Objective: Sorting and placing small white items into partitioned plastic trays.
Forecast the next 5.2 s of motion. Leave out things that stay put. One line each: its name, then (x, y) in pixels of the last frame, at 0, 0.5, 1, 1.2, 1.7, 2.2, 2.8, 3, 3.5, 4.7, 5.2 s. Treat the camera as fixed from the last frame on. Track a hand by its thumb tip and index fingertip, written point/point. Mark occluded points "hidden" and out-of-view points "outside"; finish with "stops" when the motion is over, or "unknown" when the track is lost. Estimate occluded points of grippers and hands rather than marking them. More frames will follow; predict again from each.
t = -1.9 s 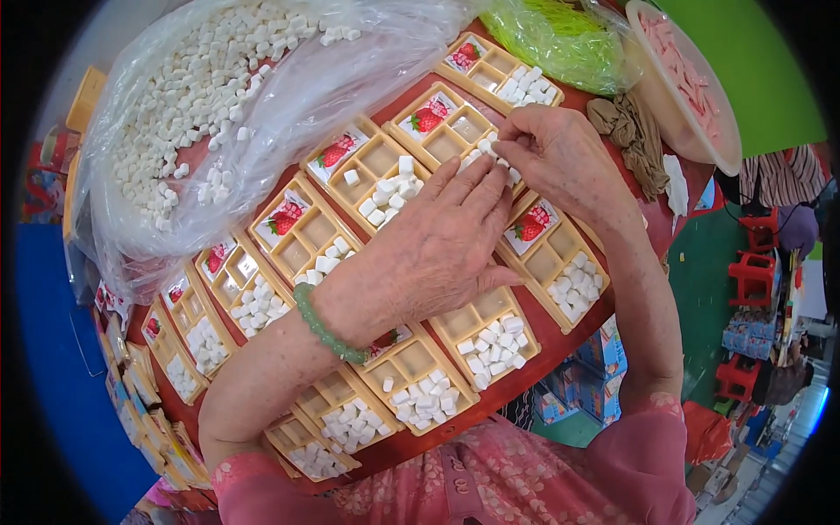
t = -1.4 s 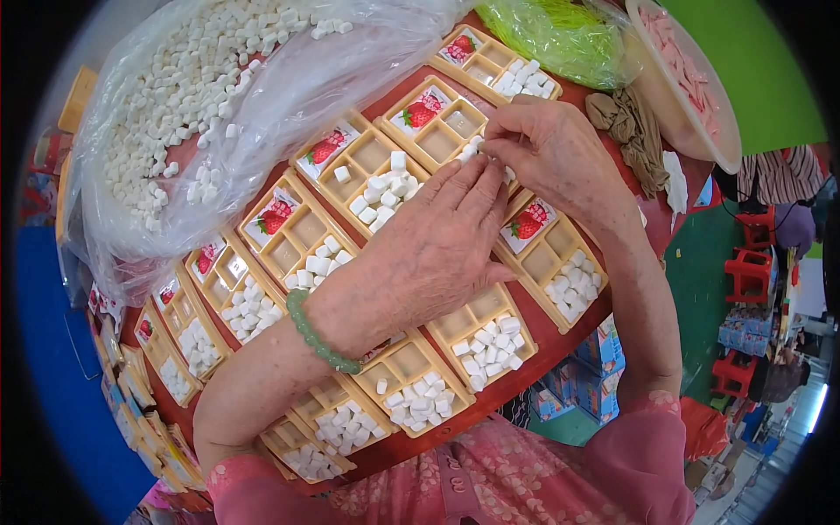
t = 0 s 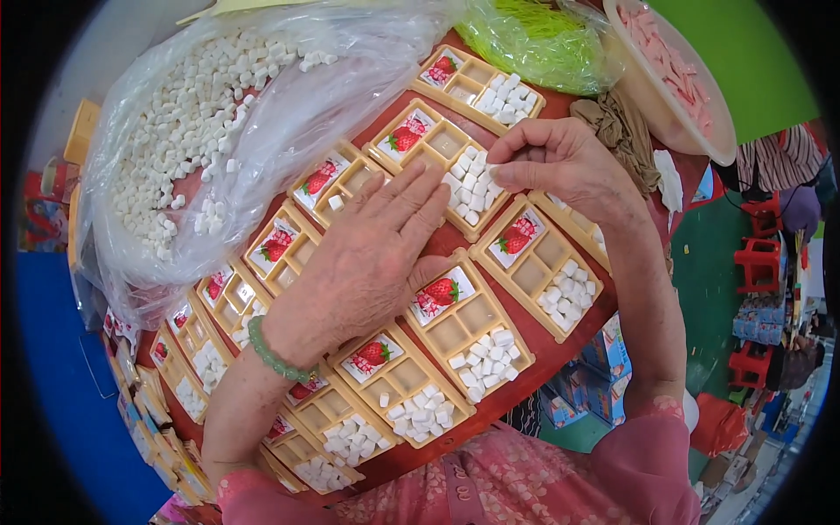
left hand: (438, 265)/(448, 188) (452, 269)/(461, 192) (470, 282)/(474, 197) (481, 292)/(491, 204) (503, 220)/(499, 153) (514, 180)/(500, 121) (512, 181)/(505, 124) (513, 167)/(503, 103) unknown
right hand: (497, 171)/(492, 164) (502, 180)/(495, 168) (609, 208)/(605, 197) (613, 204)/(607, 193) (555, 135)/(552, 128) (533, 111)/(517, 101) (539, 110)/(522, 100) (533, 91)/(517, 82) (535, 89)/(531, 84) (546, 103)/(533, 81) (517, 95)/(516, 97)

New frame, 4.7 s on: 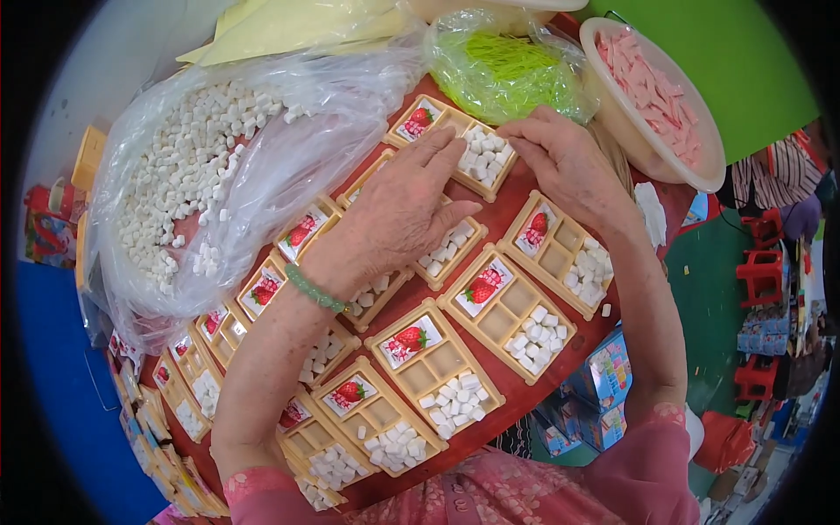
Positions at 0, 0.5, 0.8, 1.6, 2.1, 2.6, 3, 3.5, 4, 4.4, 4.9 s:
small white marshmallow: hidden (459, 136) (441, 147) (454, 161) (461, 172) (409, 142) (297, 240) (212, 386) (227, 360) (193, 336) (209, 314)
left hand: (470, 206)/(462, 138) (456, 149)/(456, 136) (448, 153)/(438, 156) (452, 170)/(449, 159) (459, 182)/(456, 173) (417, 151)/(419, 153) (301, 247)/(317, 239) (211, 388)/(219, 370) (225, 366)/(235, 346) (192, 345)/(202, 322) (205, 319)/(221, 301)
right hand: (518, 147)/(505, 125) (483, 146)/(483, 147) (483, 169)/(482, 156) (480, 164)/(484, 167) (484, 166)/(492, 165) (497, 164)/(496, 160) (491, 217)/(486, 159) (489, 217)/(480, 151) (477, 211)/(471, 146) (475, 217)/(466, 149) (483, 209)/(479, 145)

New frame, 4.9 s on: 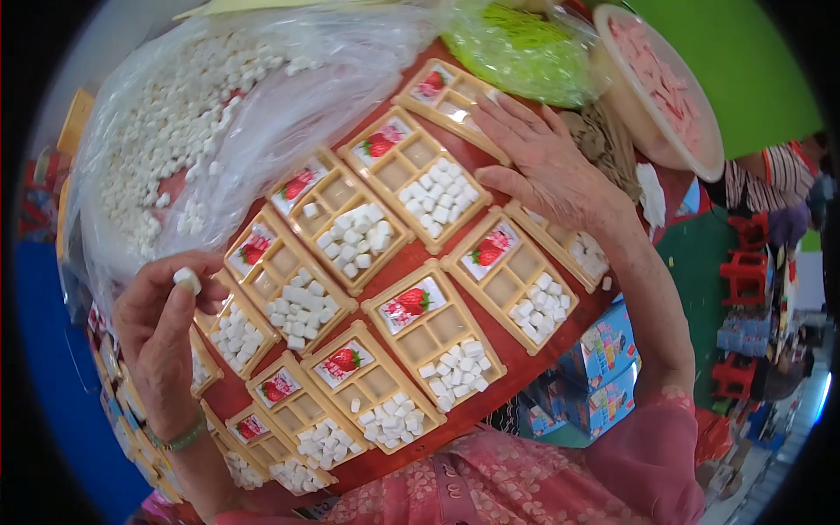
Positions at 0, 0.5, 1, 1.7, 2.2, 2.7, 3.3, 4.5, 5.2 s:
small white marshmallow: (186, 280) (143, 349) (365, 465) (493, 439) hidden hidden hidden hidden hidden
left hand: (182, 285)/(200, 265) (137, 348)/(146, 329) (370, 472)/(371, 448) (485, 408)/(511, 428) (490, 436)/(510, 444) (491, 436)/(508, 445) (504, 430)/(518, 444) (544, 350)/(574, 363) (563, 348)/(587, 363)
right hand: (484, 172)/(482, 108) (621, 289)/(622, 243) (598, 283)/(608, 272) (529, 364)/(524, 322) (436, 144)/(451, 81) (555, 157)/(535, 102) (576, 281)/(582, 222) (588, 357)/(588, 341) (559, 303)/(567, 242)

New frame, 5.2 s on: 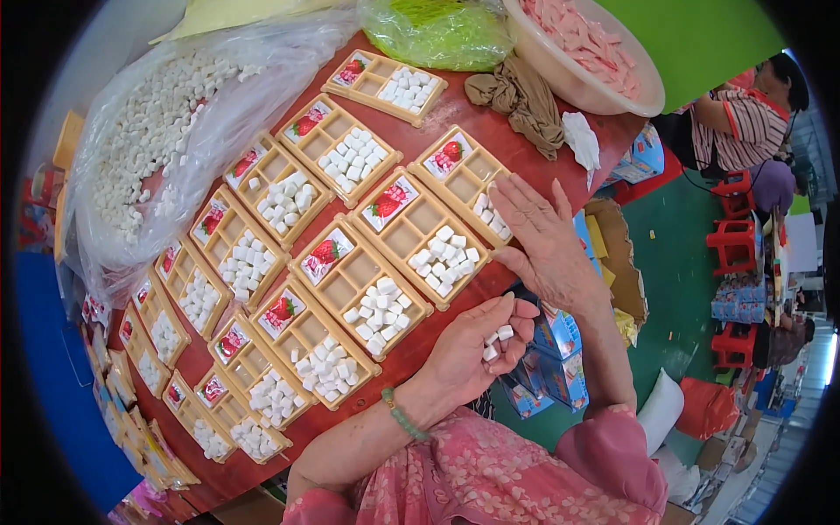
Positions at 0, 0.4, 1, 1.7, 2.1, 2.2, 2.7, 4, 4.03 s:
left hand: (501, 297)/(531, 313) (497, 304)/(524, 314) (484, 320)/(511, 330) (479, 318)/(503, 332) (478, 319)/(502, 336) (479, 319)/(503, 336) (483, 323)/(509, 337) (482, 313)/(506, 317) (482, 313)/(507, 317)
right hand: (494, 254)/(493, 192) (492, 249)/(489, 198) (476, 274)/(485, 202) (477, 266)/(484, 211) (471, 270)/(480, 202) (465, 269)/(474, 201) (483, 264)/(499, 191) (492, 270)/(506, 215) (495, 270)/(510, 216)

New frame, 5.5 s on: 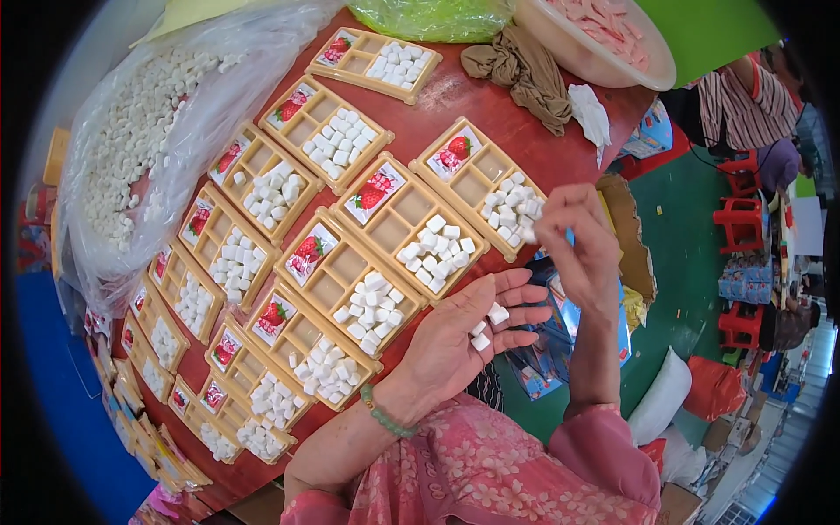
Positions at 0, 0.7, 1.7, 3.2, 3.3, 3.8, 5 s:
left hand: (483, 275)/(528, 276) (484, 286)/(521, 301) (490, 293)/(529, 299) stops
right hand: (531, 238)/(537, 227) (520, 213)/(519, 195) (522, 212)/(529, 191) (528, 222)/(521, 196) (529, 223)/(522, 197) (520, 228)/(521, 214) (523, 229)/(525, 210)

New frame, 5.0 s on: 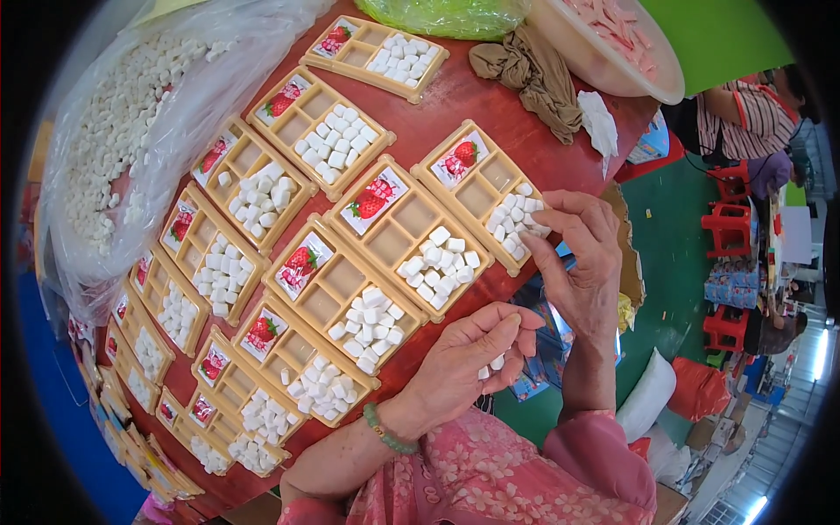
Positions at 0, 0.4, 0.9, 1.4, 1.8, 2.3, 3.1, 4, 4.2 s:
right hand: (530, 240)/(535, 221) (507, 231)/(508, 211) (544, 266)/(543, 228) (538, 207)/(543, 192) (534, 196)/(540, 186) (541, 197)/(546, 188) (536, 214)/(530, 179) (522, 263)/(534, 183) (567, 267)/(580, 179)

